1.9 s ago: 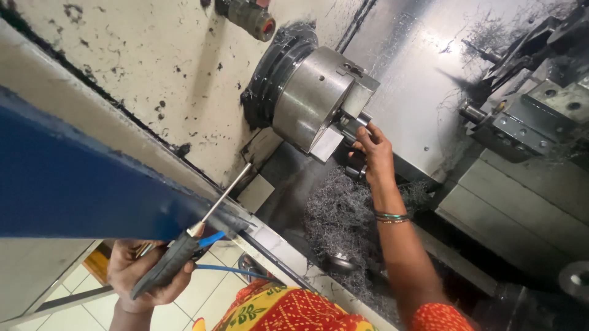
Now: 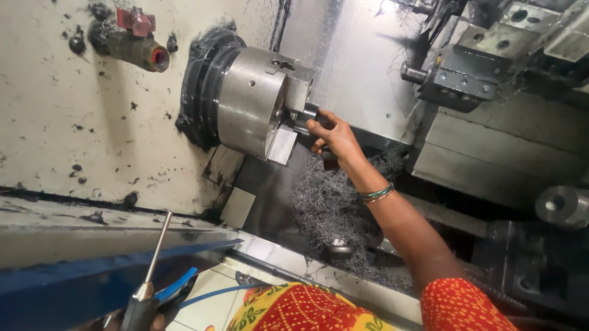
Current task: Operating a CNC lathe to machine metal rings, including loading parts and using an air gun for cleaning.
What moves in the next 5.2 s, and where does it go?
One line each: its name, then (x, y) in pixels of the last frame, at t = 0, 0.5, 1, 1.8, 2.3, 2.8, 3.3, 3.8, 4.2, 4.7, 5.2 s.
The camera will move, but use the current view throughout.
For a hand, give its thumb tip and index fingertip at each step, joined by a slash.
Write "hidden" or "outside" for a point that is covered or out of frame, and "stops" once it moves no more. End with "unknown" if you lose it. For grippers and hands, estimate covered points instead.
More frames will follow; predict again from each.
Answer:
black air gun with blue trigger: hidden hidden (143, 315) (340, 126) (347, 128) (167, 303) (149, 286) (152, 291) (151, 294) (128, 288) (125, 282)
black metal ring: (307, 119) (307, 120) (304, 122) (302, 117) (298, 122) (308, 116) (306, 118) (303, 121) (303, 121) (304, 114) (324, 86)
black metal ring: (329, 159) (330, 161) (328, 163) hidden hidden (329, 160) (329, 162) (327, 163) (327, 164) (325, 160) (369, 325)
right hand: (309, 123)/(319, 113) (309, 125)/(321, 114) (305, 127)/(317, 117) (312, 120)/(310, 117) (316, 126)/(310, 120) (309, 121)/(319, 111) (306, 123)/(318, 114) (305, 125)/(316, 115) (305, 126)/(315, 117) (306, 122)/(318, 113) (373, 280)/(364, 263)

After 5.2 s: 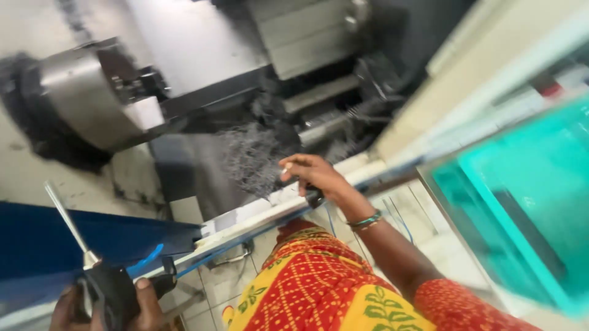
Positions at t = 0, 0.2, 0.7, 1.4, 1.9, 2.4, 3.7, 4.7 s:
black air gun with blue trigger: (110, 290) (127, 290) (127, 269) (150, 219) (327, 179) (424, 165) (308, 305) (390, 278)
blue sliding lathe door: (51, 248) (51, 248) (51, 248) (81, 238) (181, 195) (256, 141) (264, 223) (264, 223)
black metal ring: (314, 195) (387, 204) (555, 126) (572, 180) (569, 168) (567, 193) outside (275, 310)
left hand: (148, 286)/(126, 271) (158, 282)/(122, 272) (158, 267)/(123, 272) (180, 223)/(143, 228) (339, 200)/(325, 183) (427, 188)/(413, 150) outside/(326, 320) (269, 282)/(270, 261)
right hand: (289, 165)/(282, 164) (383, 169)/(374, 159) outside outside/(564, 126) (587, 124)/(562, 121) outside/(574, 146) outside/(317, 302) (431, 310)/(423, 303)

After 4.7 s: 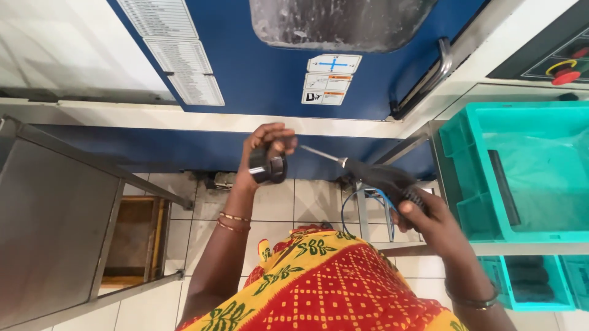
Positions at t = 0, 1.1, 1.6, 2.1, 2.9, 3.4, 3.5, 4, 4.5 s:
black air gun with blue trigger: (377, 177) (372, 196) (373, 196) (387, 198) (356, 205) (336, 237) (329, 247) (374, 259) (558, 189)
black metal ring: (268, 166) (266, 159) (261, 160) (276, 162) (254, 159) (226, 183) (226, 184) (243, 215) (260, 283)
left hand: (276, 138)/(283, 127) (286, 133)/(287, 127) (280, 133)/(282, 127) (287, 143)/(286, 132) (257, 150)/(260, 134) (233, 180)/(232, 152) (226, 176)/(230, 155) (219, 202)/(239, 198) (273, 278)/(259, 254)
right hand: (401, 209)/(395, 212) (397, 224)/(392, 227) (398, 224)/(390, 225) (415, 228)/(404, 227) (377, 238)/(370, 232) (361, 271)/(356, 268) (363, 280)/(356, 275) (408, 295)/(390, 286) (525, 211)/(538, 193)

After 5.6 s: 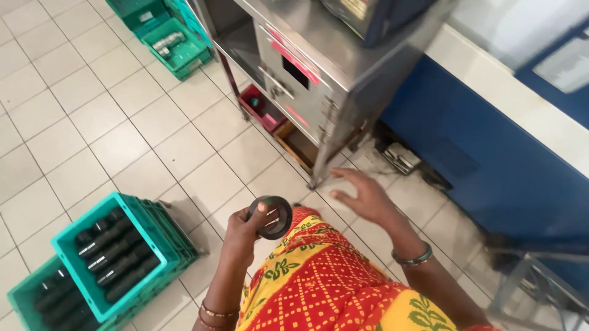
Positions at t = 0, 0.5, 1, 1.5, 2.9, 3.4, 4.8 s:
black metal ring: (271, 217) (232, 102) (229, 5) outside outside outside outside
left hand: (264, 204)/(272, 210) (216, 83)/(242, 101) outside/(244, 27) outside outside outside outside
right hand: (333, 195)/(333, 167) (225, 133)/(228, 65) (211, 26)/outside outside outside outside outside

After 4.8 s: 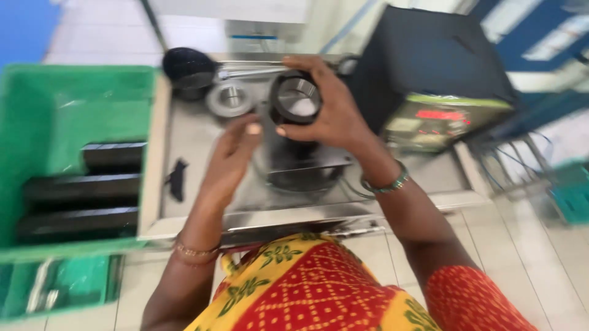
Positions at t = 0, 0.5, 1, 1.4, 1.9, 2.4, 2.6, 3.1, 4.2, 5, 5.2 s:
blue sliding lathe door: (538, 32) (538, 32) (538, 32) (538, 32) (538, 32) (538, 32) (538, 32) (538, 32) (538, 32) outside outside
black metal ring: (296, 97) (99, 121) (134, 158) (100, 166) hidden hidden hidden hidden hidden hidden hidden
left hand: (254, 130)/(256, 123) (123, 116)/(97, 113) (143, 144)/(125, 157) (117, 180)/(88, 175) (434, 218)/(424, 193) outside outside outside outside outside outside
right hand: (278, 130)/(283, 65) (288, 193)/(274, 165) (357, 229)/(351, 214) (379, 254)/(373, 240) (524, 295)/(518, 276) outside outside outside outside outside outside

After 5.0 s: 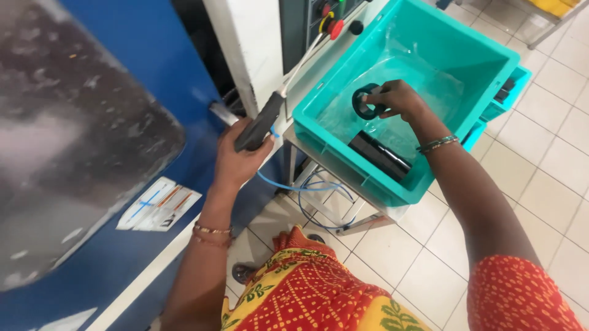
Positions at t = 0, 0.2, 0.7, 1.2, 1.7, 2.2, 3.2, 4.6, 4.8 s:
black air gun with blue trigger: (260, 122) (259, 117) (204, 163) (95, 247) (14, 315) outside (83, 258) (55, 263) (55, 243)
blue sliding lathe door: (101, 156) (87, 159) (7, 206) outside outside outside stops
black metal ring: (369, 101) (371, 112) (384, 112) (379, 108) (391, 94) (334, 115) (97, 144) outside outside
left hand: (272, 137)/(260, 128) (269, 133)/(260, 124) (216, 169)/(206, 165) (119, 241)/(103, 245) (43, 304)/(22, 314) outside (96, 264)/(103, 261) (80, 262)/(60, 264) (77, 241)/(60, 254)
right hand: (365, 94)/(373, 96) (365, 102)/(378, 106) (391, 101)/(392, 97) (368, 117)/(383, 91) (384, 96)/(392, 80) (355, 120)/(333, 104) (99, 132)/(89, 136) outside outside

